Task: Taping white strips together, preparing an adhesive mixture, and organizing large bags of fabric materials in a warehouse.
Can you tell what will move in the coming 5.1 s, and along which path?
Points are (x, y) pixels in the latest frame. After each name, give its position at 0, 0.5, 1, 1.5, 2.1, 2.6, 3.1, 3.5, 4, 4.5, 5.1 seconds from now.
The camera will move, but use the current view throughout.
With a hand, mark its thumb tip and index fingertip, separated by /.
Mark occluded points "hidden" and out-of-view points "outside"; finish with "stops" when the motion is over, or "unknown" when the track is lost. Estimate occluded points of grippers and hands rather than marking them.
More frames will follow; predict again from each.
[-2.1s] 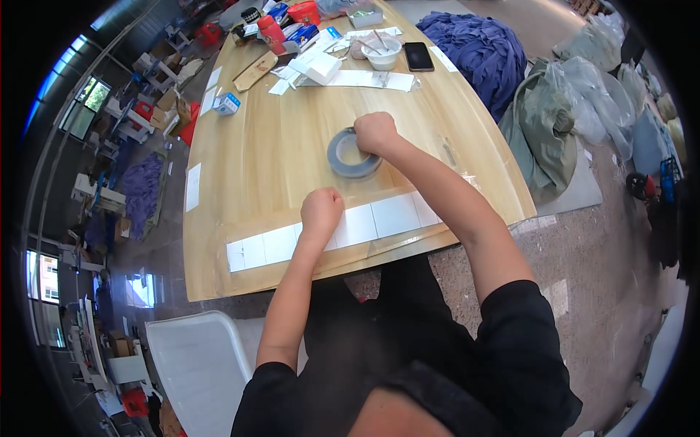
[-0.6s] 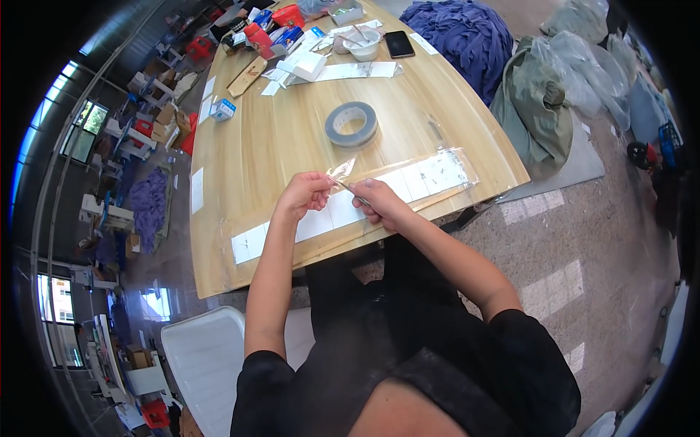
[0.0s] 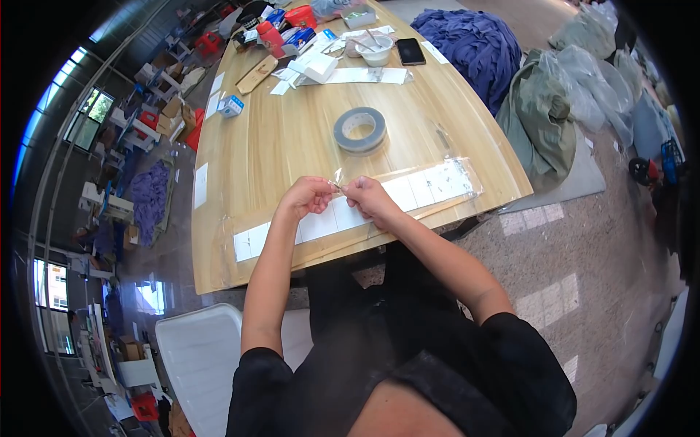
small metal thread snips: (343, 190) (350, 196) (370, 218) (391, 211) (483, 182) (457, 171) (458, 170) (456, 169) (454, 168) (445, 173) (462, 162)
piece of clear tape: (337, 179) (330, 202) (336, 223) (369, 224) (462, 190) (438, 184) (438, 183) (435, 182) (435, 182) (437, 185) hidden
left hand: (333, 188)/(333, 190) (326, 201)/(324, 204) (334, 223)/(337, 217) (365, 234)/(365, 214) (428, 205)/(422, 179) (428, 200)/(424, 179) (428, 199)/(426, 171) (428, 200)/(421, 169) (428, 200)/(425, 171) (428, 200)/(434, 179) (425, 197)/(425, 184)
right hand: (343, 189)/(349, 194) (349, 201)/(356, 206) (360, 230)/(363, 231) (377, 219)/(378, 221) (469, 185)/(469, 188) (448, 178)/(452, 182) (448, 177)/(452, 180) (446, 177)/(448, 180) (446, 176)/(451, 178) (444, 179)/(454, 163) (459, 150)/(449, 148)

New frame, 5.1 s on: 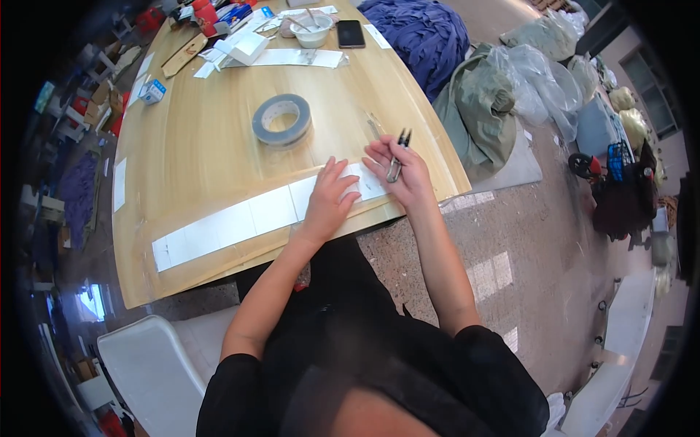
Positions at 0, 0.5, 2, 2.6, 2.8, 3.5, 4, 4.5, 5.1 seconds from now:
small metal thread snips: (398, 156) hidden hidden hidden hidden hidden hidden (282, 173) (228, 212)
piece of clear tape: hidden hidden hidden hidden hidden (268, 165) (268, 187) (254, 214) (226, 243)
left hand: (355, 194)/(355, 179) (283, 149)/(262, 150) (273, 187)/(277, 176) (278, 184)/(280, 174) (279, 173)/(275, 178) (260, 174)/(264, 168) (262, 185)/(269, 177) (254, 218)/(254, 204) (228, 250)/(225, 236)
right hand: (395, 144)/(384, 141) (318, 148)/(325, 148) (276, 166)/(281, 158) (272, 161)/(276, 156) (271, 161)/(276, 158) (277, 156)/(279, 155) (280, 163)/(278, 161) (293, 171)/(280, 161) (222, 229)/(227, 223)

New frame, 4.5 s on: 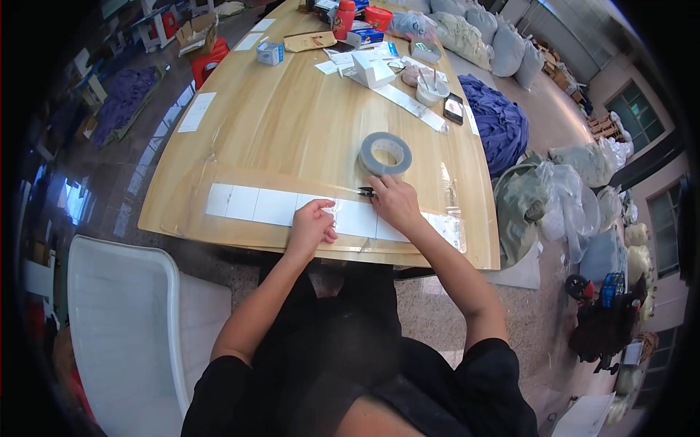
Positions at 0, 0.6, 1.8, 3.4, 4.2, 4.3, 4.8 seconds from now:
small metal thread snips: (367, 192) (319, 199) (212, 172) (217, 179) (205, 183) stops
piece of clear tape: (331, 213) (301, 224) (210, 192) (209, 196) (199, 195) stops
left hand: (331, 217)/(334, 205) (303, 231)/(304, 217) (230, 222)/(222, 212) (211, 205)/(198, 198) (203, 204)/(199, 210) (201, 211)/(198, 215) (208, 205)/(192, 209)
right hand: (376, 195)/(373, 182) (306, 210)/(309, 207) (211, 188)/(210, 187) (219, 188)/(220, 183) (210, 189)/(210, 183) stops

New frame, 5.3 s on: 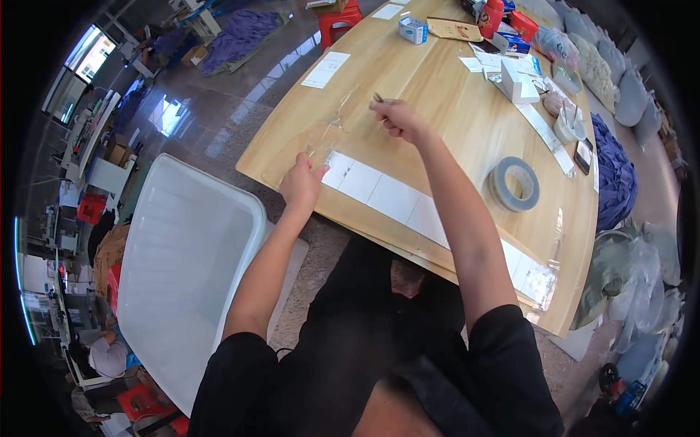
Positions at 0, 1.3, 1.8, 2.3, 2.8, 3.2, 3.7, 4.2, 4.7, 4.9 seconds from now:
small metal thread snips: (381, 101) (442, 131) (445, 141) (426, 165) (423, 193) (425, 198) (491, 217) (531, 202) (495, 188) (507, 184)
left hand: (325, 170)/(308, 168) (341, 127)/(330, 109) (345, 130)/(332, 111) (350, 154)/(348, 140) (434, 233)/(447, 221) (437, 243)/(443, 228) (437, 236)/(439, 243) (483, 189)/(488, 176) (485, 188)/(486, 186) (486, 189)/(484, 187)
right hand: (372, 104)/(372, 109) (434, 136)/(429, 134) (445, 137)/(432, 131) (422, 170)/(410, 160) (424, 205)/(407, 193) (422, 213)/(410, 197) (480, 212)/(474, 218) (525, 201)/(527, 196) (496, 194)/(502, 180) (497, 195)/(507, 180)

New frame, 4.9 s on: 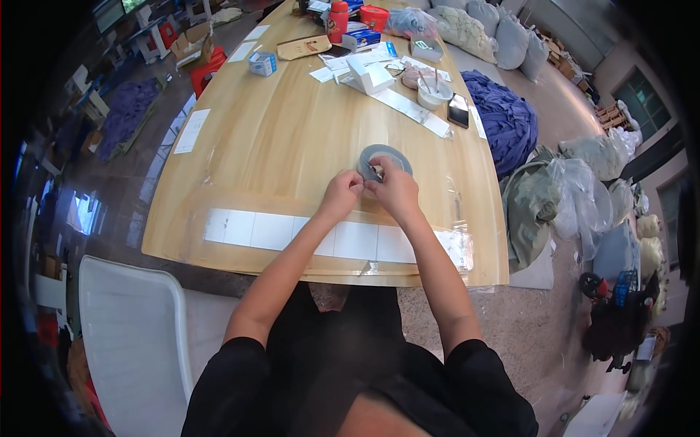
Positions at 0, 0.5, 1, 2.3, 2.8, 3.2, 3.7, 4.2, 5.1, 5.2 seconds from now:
roll of clear tape: (384, 166) (391, 177) (401, 187) (402, 167) (391, 174) (406, 176) (367, 174) (367, 193) (357, 194) (363, 197)
small metal thread snips: (377, 172) (396, 176) (430, 181) (417, 159) (417, 171) (434, 144) (394, 163) (399, 237) (284, 224) (244, 265)
left hand: (357, 185)/(356, 184) (374, 180)/(371, 184) (390, 186)/(391, 167) (421, 187)/(414, 176) (413, 176)/(403, 174) (425, 192)/(407, 173) (394, 175)/(387, 163) (381, 211)/(369, 189) (382, 212)/(353, 197) (390, 213)/(364, 191)
right hand: (372, 185)/(377, 168) (389, 184)/(388, 171) (416, 182)/(419, 182) (419, 168)/(423, 165) (417, 175)/(423, 175) (423, 150)/(424, 153) (382, 170)/(386, 170) (376, 240)/(377, 239) (299, 235)/(298, 230) (276, 254)/(271, 244)

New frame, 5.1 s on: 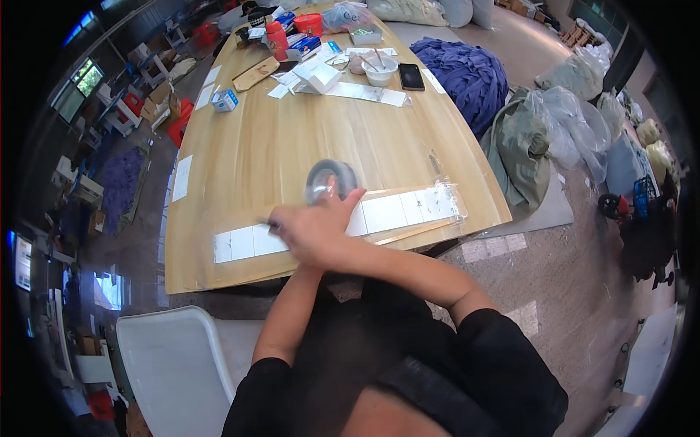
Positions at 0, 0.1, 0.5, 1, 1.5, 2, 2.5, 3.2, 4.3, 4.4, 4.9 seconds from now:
roll of clear tape: (331, 184) (338, 185) (334, 177) (319, 168) (325, 189) (329, 184) (333, 189) (332, 194) (332, 189) (329, 193) (343, 192)
small metal thread snips: (271, 226) (245, 268) (342, 164) (283, 189) (321, 141) (293, 196) (389, 139) (332, 170) (327, 122) stops
left hand: (359, 192)/(331, 188) (366, 191)/(338, 180) (354, 187)/(346, 178) (334, 181)/(323, 169) (337, 194)/(333, 181) (315, 216)/(303, 198) (331, 167)/(326, 169) (329, 162)/(329, 164) (321, 164)/(322, 166) (319, 163)/(322, 165) (332, 158)/(332, 156)
right hand: (286, 231)/(284, 227) (270, 252)/(263, 244) (339, 182)/(340, 157) (306, 184)/(306, 184) (311, 161)/(312, 156) (294, 212)/(295, 202) (370, 153)/(386, 137) (331, 179)/(339, 175) (338, 191)/(336, 184) (333, 194)/(332, 188) (339, 176)/(340, 174)

